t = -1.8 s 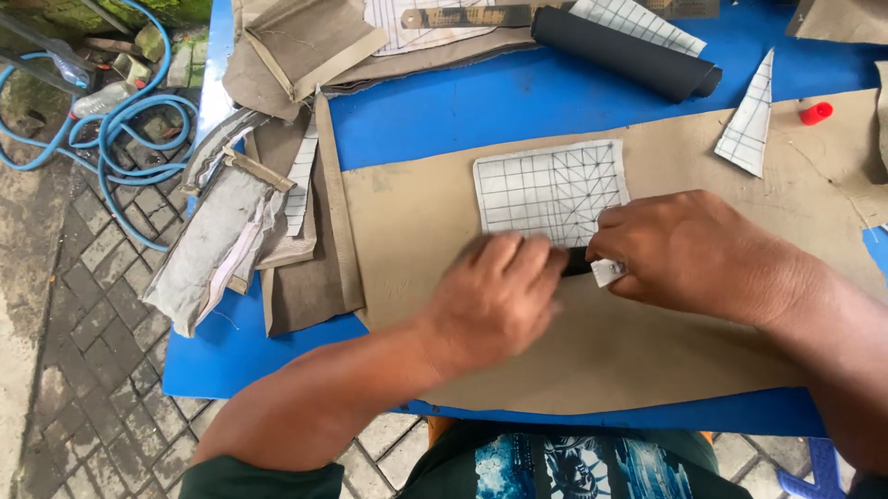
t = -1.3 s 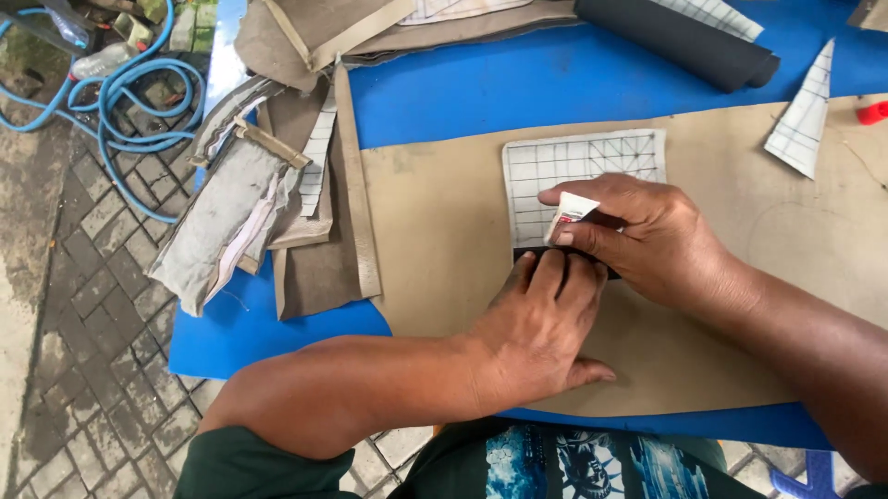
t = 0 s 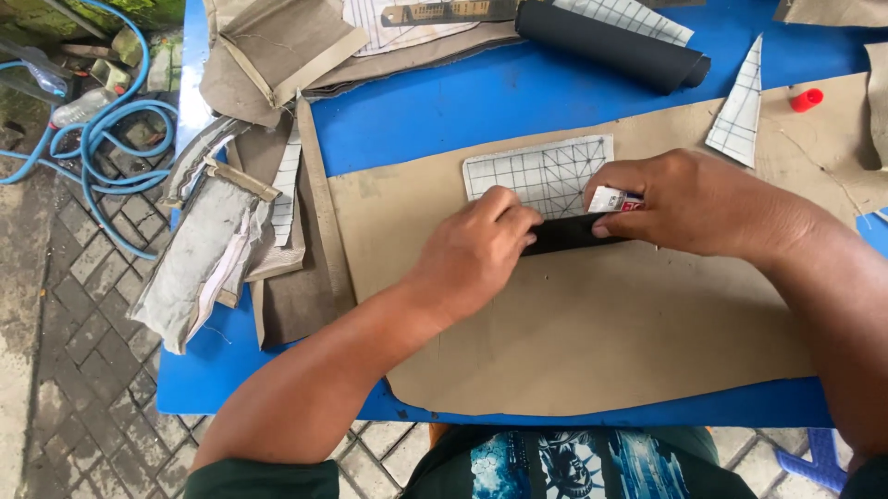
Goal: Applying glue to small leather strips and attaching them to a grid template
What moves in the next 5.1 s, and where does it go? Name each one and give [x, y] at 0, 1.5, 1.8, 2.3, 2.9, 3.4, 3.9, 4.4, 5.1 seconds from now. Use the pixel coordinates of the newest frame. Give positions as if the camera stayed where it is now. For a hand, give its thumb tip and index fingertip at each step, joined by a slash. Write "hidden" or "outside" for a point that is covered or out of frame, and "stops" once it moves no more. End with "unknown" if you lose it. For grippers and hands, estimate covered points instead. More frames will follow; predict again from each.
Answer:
black leather sheet with white grid backing: [547, 198] [546, 199] [551, 196] [550, 182] [545, 188] [550, 219] [487, 234] [553, 219] [552, 210]
small white glue tube: [617, 201] [608, 166] [618, 147] [608, 169] [600, 213] [596, 191] [497, 193] [634, 164] [606, 211]
left hand: [527, 232]/[533, 222] [575, 322]/[568, 245] [576, 320]/[570, 245] [518, 205]/[520, 172] [495, 209]/[510, 211] [589, 361]/[553, 240] [591, 357]/[547, 238] [577, 327]/[553, 240] [522, 246]/[554, 218]
right hand: [600, 230]/[597, 211] [607, 180]/[606, 156] [611, 179]/[600, 155] [593, 188]/[591, 163] [615, 198]/[586, 189] [590, 210]/[567, 185] [498, 208]/[483, 188] [639, 184]/[632, 164] [600, 240]/[581, 212]

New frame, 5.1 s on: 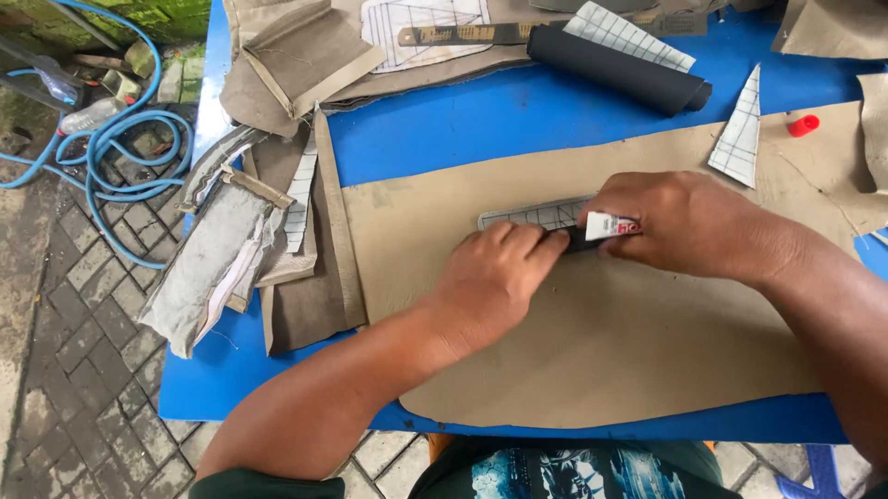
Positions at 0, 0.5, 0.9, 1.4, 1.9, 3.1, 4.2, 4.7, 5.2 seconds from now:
black leather sheet with white grid backing: [561, 225] [556, 222] [558, 224] [553, 219] [559, 218] [557, 218] [551, 217] [541, 233] [562, 193]
small white glue tube: [612, 226] [607, 199] [619, 181] [637, 166] [649, 154] [628, 169] [675, 150] [623, 233] [591, 246]
left hand: [531, 258]/[562, 231] [514, 219]/[541, 190] [525, 258]/[555, 227] [560, 291]/[568, 224] [559, 290]/[567, 223] [559, 292]/[560, 224] [537, 279]/[535, 210] [479, 196]/[490, 153] [529, 237]/[530, 173]
right hand: [606, 254]/[588, 227] [598, 226]/[598, 197] [609, 208]/[617, 188] [611, 186]/[612, 172] [621, 167]/[628, 154] [596, 185]/[607, 171] [645, 170]/[649, 165] [583, 249]/[584, 212] [614, 241]/[609, 227]

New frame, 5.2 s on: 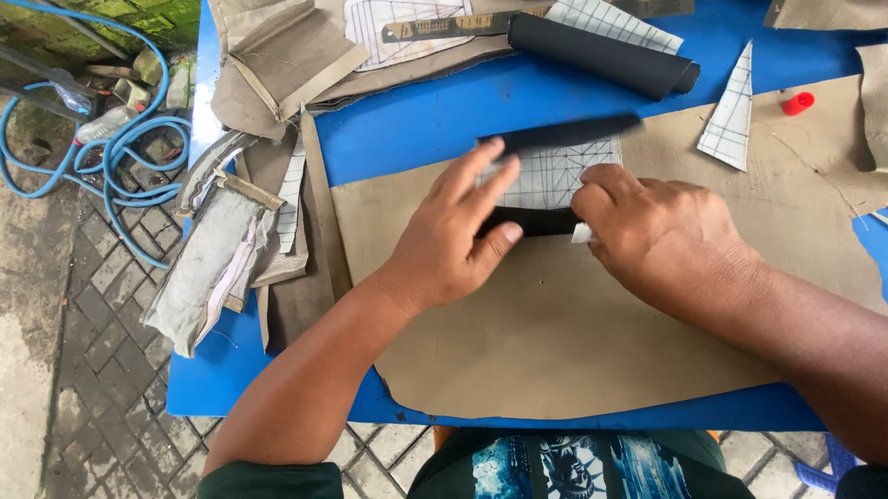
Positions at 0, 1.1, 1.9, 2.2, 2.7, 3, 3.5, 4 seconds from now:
small white glue tube: [583, 233] [635, 252] [597, 279] [595, 275] [585, 218] [536, 242] [606, 230] [606, 257]
left hand: [515, 226]/[515, 161] [511, 272]/[507, 264] [511, 269]/[504, 254] [540, 307]/[550, 265] [589, 383]/[563, 269] [589, 400]/[559, 271] [591, 375]/[571, 263] [520, 286]/[545, 253]
right hand: [607, 227]/[600, 213] [617, 273]/[622, 266] [609, 285]/[569, 264] [610, 284]/[564, 265] [566, 240]/[548, 209] [523, 263]/[513, 237] [592, 256]/[589, 232] [604, 274]/[588, 267]

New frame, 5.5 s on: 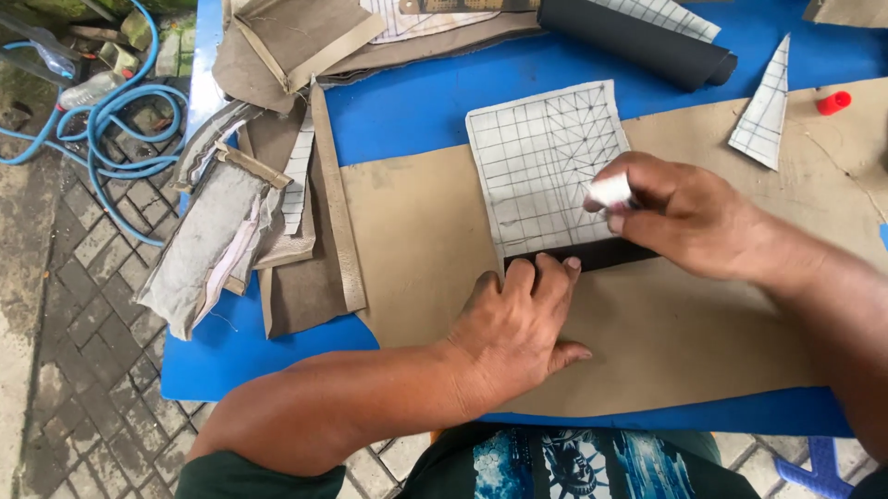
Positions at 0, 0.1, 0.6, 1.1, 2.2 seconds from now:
black leather sheet with white grid backing: [558, 183] [556, 178] [559, 177] [558, 180] [552, 156]
small white glue tube: [610, 194] [588, 206] [554, 228] [639, 220] [586, 175]
left hand: [588, 353]/[569, 257] [590, 346]/[569, 253] [598, 349]/[571, 262] [599, 326]/[585, 238] [553, 227]/[530, 217]
right hand: [611, 218]/[593, 205] [574, 224]/[555, 200] [551, 241]/[537, 225] [655, 236]/[626, 238] [594, 196]/[591, 168]

